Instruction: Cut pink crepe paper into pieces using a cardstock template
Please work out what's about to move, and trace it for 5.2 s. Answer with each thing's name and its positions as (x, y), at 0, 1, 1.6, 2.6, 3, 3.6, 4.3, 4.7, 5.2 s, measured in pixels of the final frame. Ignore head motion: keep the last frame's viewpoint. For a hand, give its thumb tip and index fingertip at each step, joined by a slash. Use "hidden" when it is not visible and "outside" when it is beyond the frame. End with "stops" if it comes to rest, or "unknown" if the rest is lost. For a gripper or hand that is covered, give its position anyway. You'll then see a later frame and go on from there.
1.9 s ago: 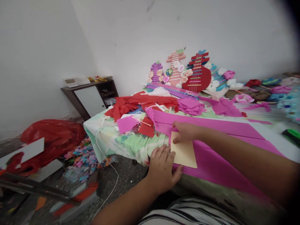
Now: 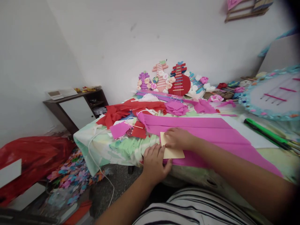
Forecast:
right hand: (166, 144)/(166, 136) (169, 140)/(171, 134) (169, 135)/(169, 133) (168, 133)/(168, 131) (167, 133)/(168, 131) (168, 133)/(168, 131) (169, 133)/(170, 131) stops

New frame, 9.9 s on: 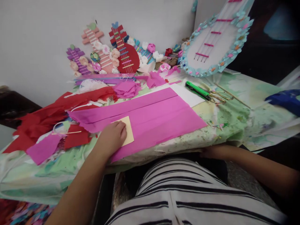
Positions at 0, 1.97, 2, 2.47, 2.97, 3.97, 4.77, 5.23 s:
green and black utility knife: (198, 91) (198, 91) (198, 91) (197, 90) (199, 13) (124, 101) (125, 104) (124, 104)
right hand: (201, 155)/(198, 151) (192, 166)/(184, 164) (192, 166)/(184, 164) (195, 87)/(207, 88) (188, 18)/(180, 32) (108, 112)/(107, 111) (109, 115)/(110, 116) (109, 116)/(110, 116)

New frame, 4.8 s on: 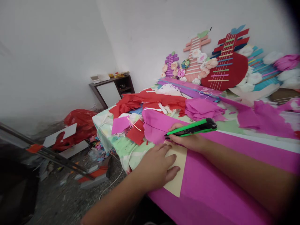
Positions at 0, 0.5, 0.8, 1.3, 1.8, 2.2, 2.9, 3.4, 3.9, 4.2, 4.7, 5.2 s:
green and black utility knife: (191, 129) (190, 129) (189, 129) (189, 129) (191, 128) (193, 129) (191, 129) (195, 127) (198, 125) (195, 127) (195, 126) (197, 125)
right hand: (170, 136)/(170, 136) (170, 137)/(171, 137) (170, 138)/(170, 137) (170, 138)/(169, 137) (170, 138)/(170, 137) (172, 138)/(171, 138) (173, 139)/(170, 139) (175, 138)/(173, 138) stops

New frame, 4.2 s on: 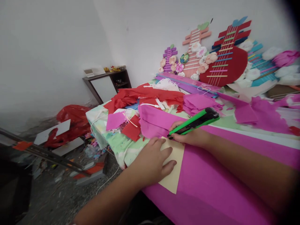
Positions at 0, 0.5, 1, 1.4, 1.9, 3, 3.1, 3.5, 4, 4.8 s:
green and black utility knife: (194, 122) (194, 122) (196, 120) (194, 120) (193, 119) (189, 118) (190, 118) (188, 117) (191, 117) (193, 115)
left hand: (175, 162)/(171, 153) (175, 162)/(172, 152) (174, 161)/(174, 153) (175, 162)/(173, 152) (174, 159)/(179, 153) stops

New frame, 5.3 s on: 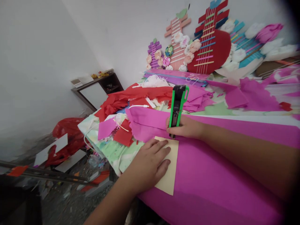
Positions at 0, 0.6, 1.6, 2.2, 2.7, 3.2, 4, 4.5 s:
green and black utility knife: (177, 109) (176, 110) (168, 115) (165, 117) (198, 85) (212, 118) (199, 119) (201, 118)
left hand: (168, 161)/(172, 151) (168, 161)/(172, 151) (168, 161)/(172, 150) (168, 161)/(172, 150) (172, 163)/(175, 152) (173, 162)/(176, 151) (173, 163)/(174, 154) (174, 164)/(174, 158)
right hand: (169, 132)/(170, 134) (169, 132)/(172, 134) (170, 136)/(176, 134) (170, 137)/(176, 135) (173, 116)/(178, 118) (179, 125)/(185, 131) (173, 138)/(183, 139) (174, 135)/(186, 139)

